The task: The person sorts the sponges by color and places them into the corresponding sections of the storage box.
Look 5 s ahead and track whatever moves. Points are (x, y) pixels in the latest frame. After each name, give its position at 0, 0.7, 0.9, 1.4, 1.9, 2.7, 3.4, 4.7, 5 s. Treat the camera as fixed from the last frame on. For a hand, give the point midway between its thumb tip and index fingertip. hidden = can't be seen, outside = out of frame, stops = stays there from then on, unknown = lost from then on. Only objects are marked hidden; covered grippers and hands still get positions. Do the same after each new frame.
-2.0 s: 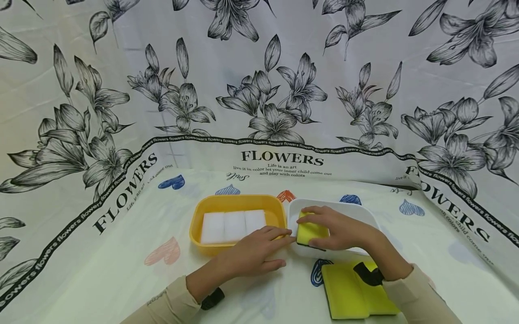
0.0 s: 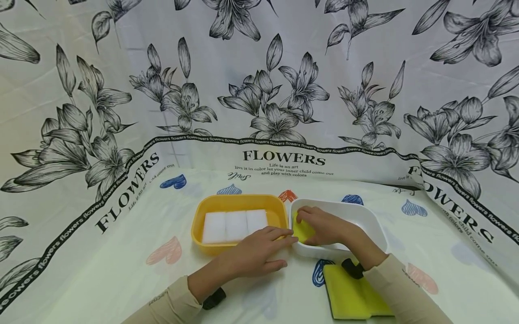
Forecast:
yellow sponge with dark scouring side: (345, 292) (345, 292) (345, 292) (345, 292) (345, 292) (343, 295) (339, 297) (340, 257) (338, 245)
right hand: (294, 237) (297, 232) (302, 231) (321, 260) (320, 299) (316, 306) (316, 303) (322, 258) (323, 249)

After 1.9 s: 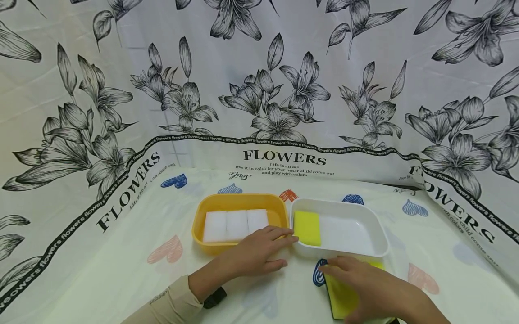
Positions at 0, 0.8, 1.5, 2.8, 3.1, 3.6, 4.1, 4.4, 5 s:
yellow sponge with dark scouring side: (344, 294) (343, 295) (340, 296) (340, 257) (339, 245) (341, 236) (338, 231) (338, 229) (333, 232)
right hand: (320, 299) (317, 306) (316, 302) (323, 258) (324, 248) (326, 238) (324, 232) (324, 232) (322, 240)

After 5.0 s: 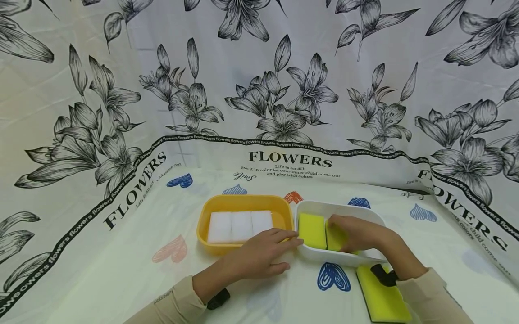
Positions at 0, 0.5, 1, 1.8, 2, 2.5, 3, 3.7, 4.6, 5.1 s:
right hand: (327, 243) (325, 241) (325, 240) (344, 256) (353, 272) (365, 294) (358, 304) (356, 316) stops

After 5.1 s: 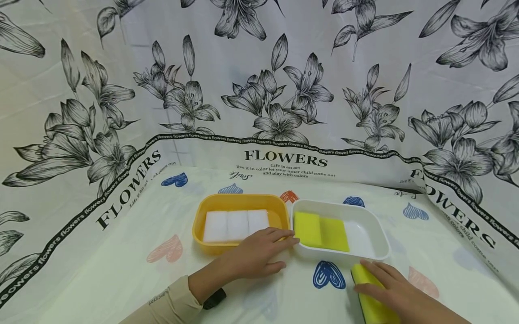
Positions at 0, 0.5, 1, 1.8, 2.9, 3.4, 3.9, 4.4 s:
yellow sponge with dark scouring side: (375, 295) (378, 283) (379, 263) (376, 248) (371, 235) (368, 229) (361, 233) (357, 235)
right hand: (354, 315) (360, 306) (363, 282) (362, 264) (357, 249) (356, 243) (348, 246) (339, 243)

